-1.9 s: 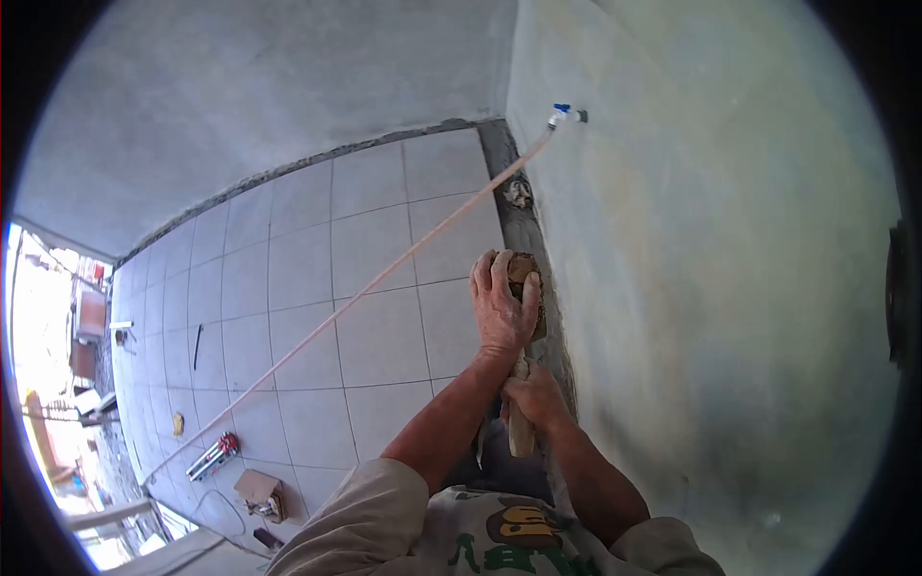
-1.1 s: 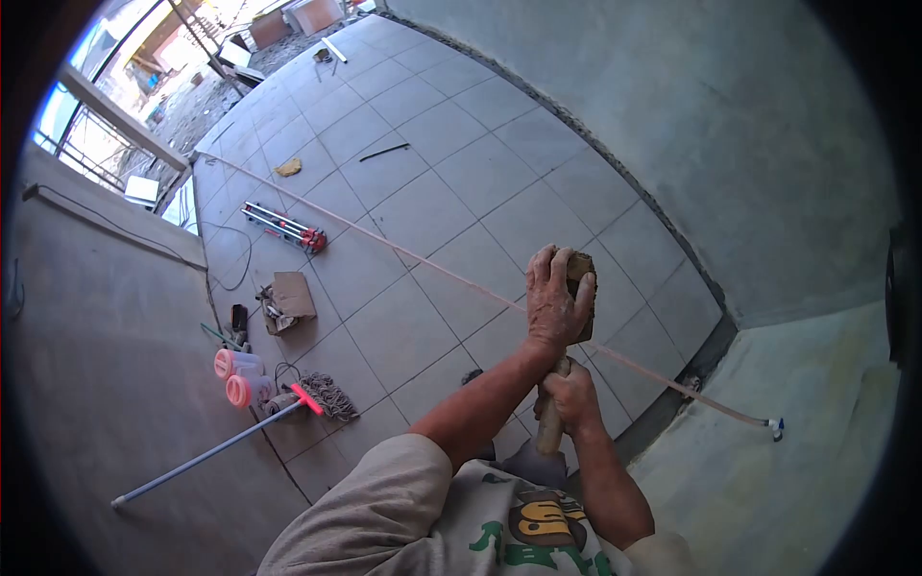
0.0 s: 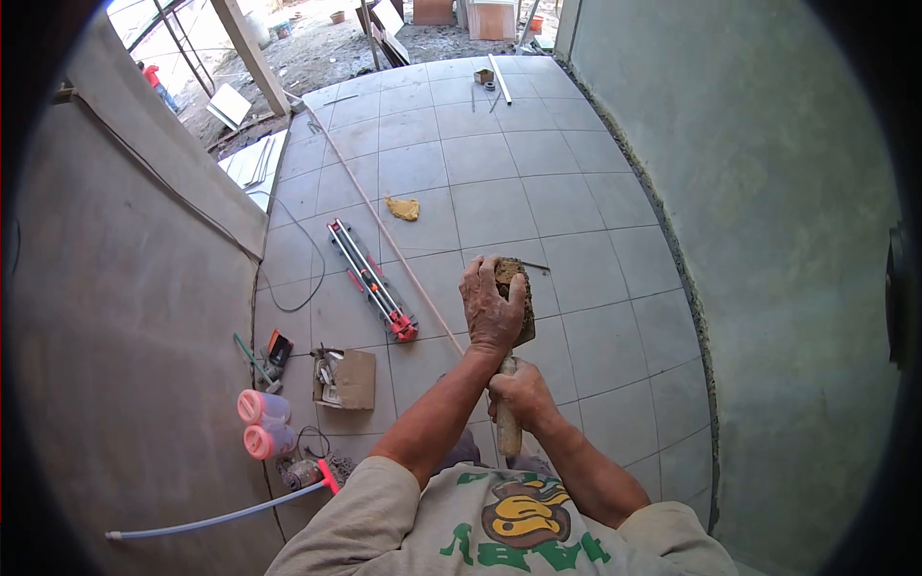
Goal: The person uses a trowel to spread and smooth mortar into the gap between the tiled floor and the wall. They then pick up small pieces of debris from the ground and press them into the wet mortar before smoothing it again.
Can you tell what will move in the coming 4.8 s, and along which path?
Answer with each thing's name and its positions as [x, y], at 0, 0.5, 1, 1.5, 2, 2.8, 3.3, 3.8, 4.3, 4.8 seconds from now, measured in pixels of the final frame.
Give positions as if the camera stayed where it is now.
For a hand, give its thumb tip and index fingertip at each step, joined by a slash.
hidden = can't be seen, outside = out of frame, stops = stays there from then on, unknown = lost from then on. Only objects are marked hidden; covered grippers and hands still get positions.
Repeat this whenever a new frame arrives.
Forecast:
wooden-handled trowel: [509, 360] [454, 183] [469, 75] [454, 34] [449, 21] outside [448, 14] [452, 4] outside outside
clump of brown mortar debris: [509, 278] [455, 131] [463, 52] [453, 22] [447, 14] outside hidden hidden hidden hidden
left hand: [519, 280]/[493, 258] [464, 137]/[447, 124] [471, 57]/[457, 53] [460, 26]/[450, 24] [452, 16]/[444, 15] outside [427, 16]/[426, 19] [445, 3]/[445, 7] outside outside/[431, 2]
right hand: [493, 381]/[494, 379] [437, 192]/[440, 200] [459, 80]/[462, 87] [447, 37]/[449, 41] [443, 22]/[444, 25] outside [443, 14]/[444, 15] [446, 4]/[448, 6] outside outside

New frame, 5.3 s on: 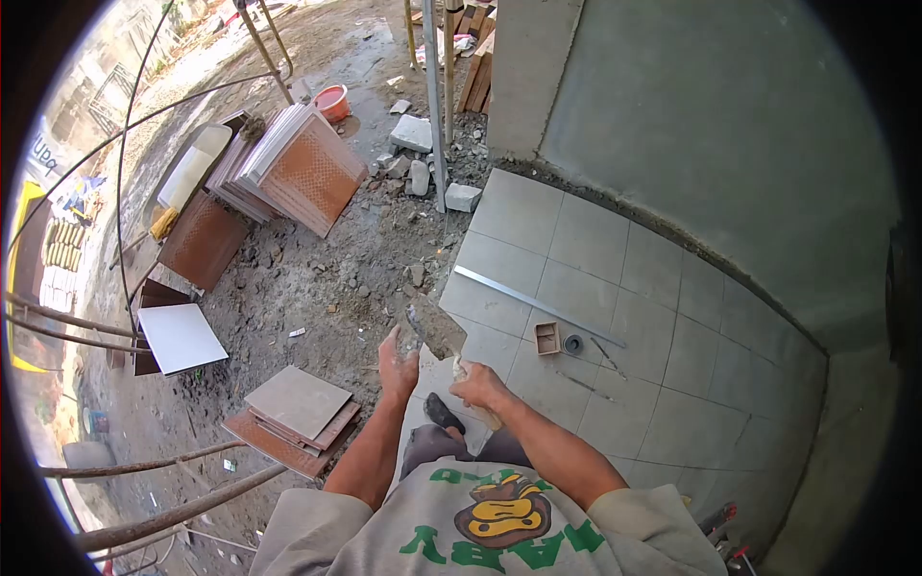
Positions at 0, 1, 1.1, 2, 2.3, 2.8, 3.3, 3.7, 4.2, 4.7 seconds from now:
wooden-handled trowel: [455, 363] [752, 473] [750, 476] [808, 486] [815, 493] [815, 510] [825, 513] [815, 517] [810, 518] [796, 496]
left hand: [412, 345]/[400, 331] [749, 420]/[743, 419] [750, 432]/[743, 432] [813, 456]/[809, 456] [817, 461]/[813, 461] [830, 488]/[827, 488] [835, 487]/[832, 487] [826, 501]/[823, 502] [827, 501]/[825, 501] [803, 492]/[802, 491]
right hand: [456, 387]/[459, 375] [748, 473]/[742, 474] [748, 475]/[742, 477] [809, 481]/[805, 482] [816, 489]/[812, 490] [817, 504]/[813, 507] [826, 512]/[823, 514] [817, 517]/[813, 519] [811, 518]/[808, 520] [795, 498]/[793, 500]

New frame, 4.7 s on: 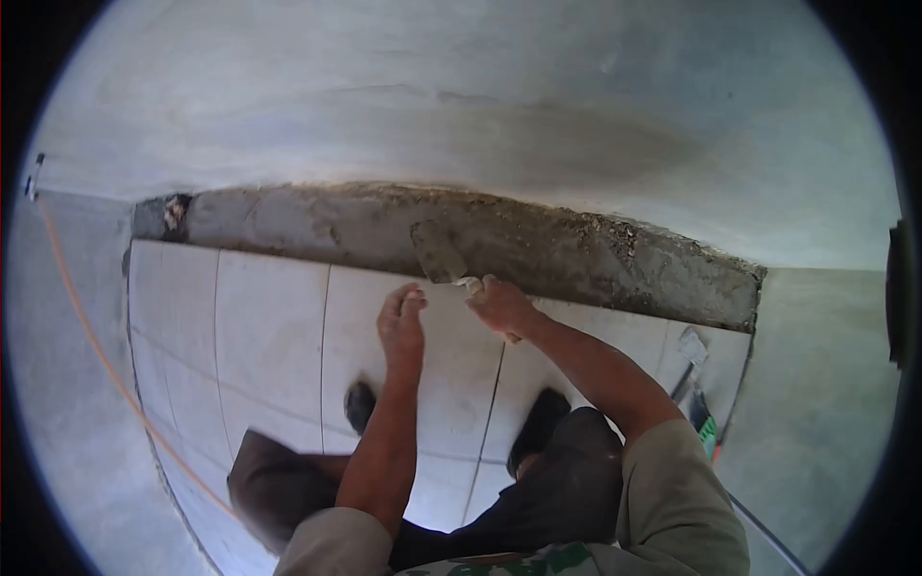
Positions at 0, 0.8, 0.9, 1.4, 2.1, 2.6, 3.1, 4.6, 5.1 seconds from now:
wooden-handled trowel: [461, 281] [596, 281] [601, 283] [660, 297] [636, 285] [604, 284] [600, 282] [606, 283] [613, 284]
left hand: [414, 294]/[415, 286] [495, 267]/[494, 261] [496, 269]/[495, 264] [547, 243]/[532, 226] [615, 243]/[603, 220] [615, 243]/[603, 219] [601, 235]/[592, 215] [598, 233]/[588, 213] [588, 238]/[577, 220]
right hand: [470, 299]/[490, 287] [602, 302]/[603, 308] [605, 305]/[607, 311] [646, 321]/[650, 322] [617, 301]/[619, 302] [590, 311]/[596, 307] [585, 306]/[591, 305] [582, 303]/[590, 304] [609, 318]/[615, 310]

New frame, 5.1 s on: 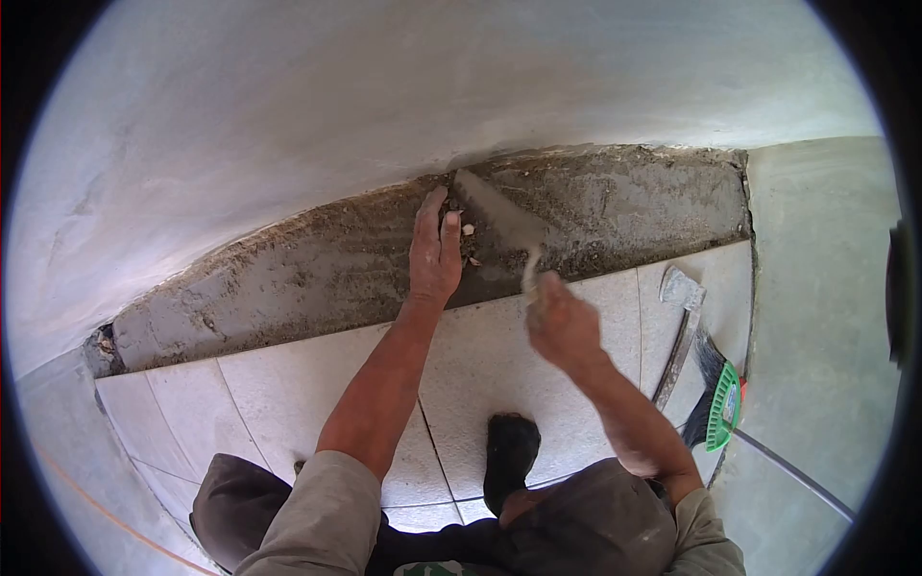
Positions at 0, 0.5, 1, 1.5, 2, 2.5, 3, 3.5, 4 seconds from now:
wooden-handled trowel: [530, 256] [515, 186] [528, 208] [607, 265] [521, 280] [633, 268] [557, 282] [627, 256] [599, 255]
left hand: [454, 214]/[440, 188] [411, 218]/[393, 200] [422, 218]/[410, 197] [457, 219]/[445, 193] [472, 228]/[464, 204] [467, 230]/[449, 202] [495, 230]/[480, 202] [458, 227]/[443, 201] [476, 223]/[460, 194]
right hand: [539, 309]/[546, 294] [549, 219]/[547, 199] [549, 253]/[551, 234] [584, 293]/[587, 289] [514, 326]/[529, 316] [618, 293]/[617, 294] [543, 326]/[550, 324] [610, 273]/[610, 275] [574, 281]/[575, 279]

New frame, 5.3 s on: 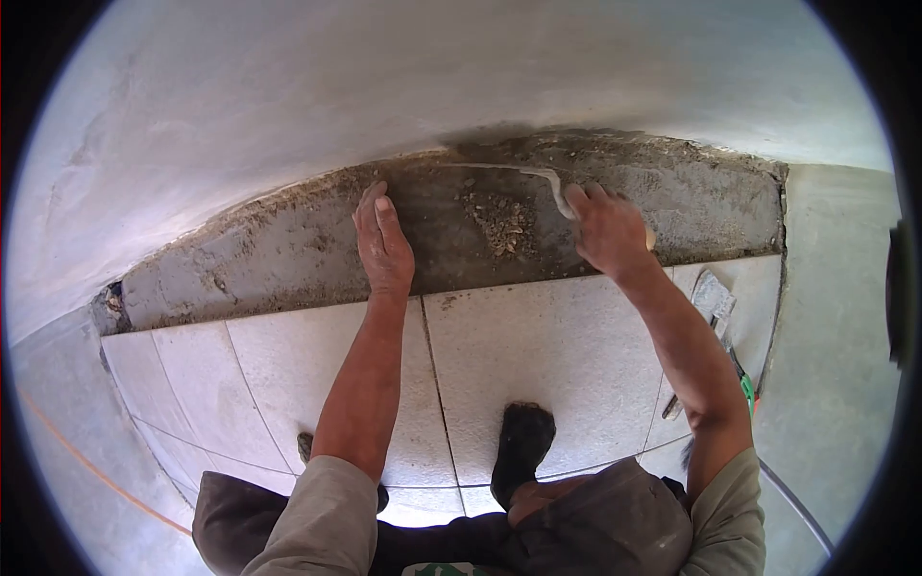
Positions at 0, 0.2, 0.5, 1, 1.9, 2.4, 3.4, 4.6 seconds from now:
wooden-handled trowel: [552, 179] [548, 199] [605, 218] [585, 268] [513, 289] [459, 298] hidden hidden
pile of mortar crumbs and chips: [500, 223] [505, 231] [506, 235] [524, 229] hidden hidden hidden hidden
left hand: [380, 202]/[383, 184] [373, 211]/[371, 192] [466, 207]/[455, 178] [536, 218]/[515, 183] [509, 212]/[499, 186] [441, 210]/[434, 185] unknown
right hand: [584, 222]/[582, 204] [584, 230]/[577, 211] [611, 266]/[617, 247] [573, 310]/[577, 310] [496, 323]/[500, 315] [436, 331]/[441, 321] unknown

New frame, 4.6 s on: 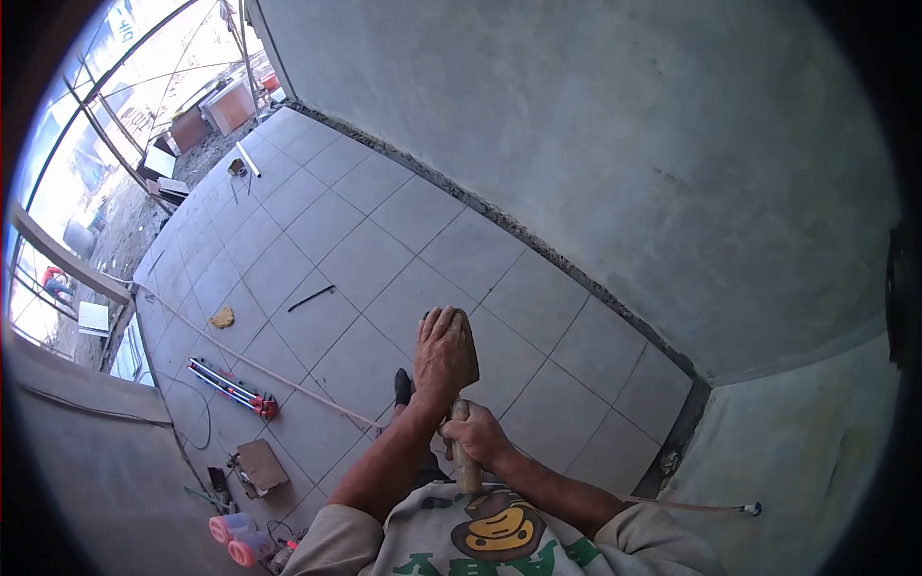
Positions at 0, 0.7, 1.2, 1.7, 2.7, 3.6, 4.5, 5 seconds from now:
wooden-handled trowel: [460, 405] [288, 199] [248, 139] [241, 102] [234, 75] [221, 74] [209, 93] [209, 97]
left hand: [462, 339]/[459, 313] [282, 165]/[280, 156] [250, 138]/[247, 137] [247, 98]/[246, 96] [239, 76]/[239, 77] [224, 79]/[223, 80] [210, 93]/[214, 97] [204, 98]/[209, 100]

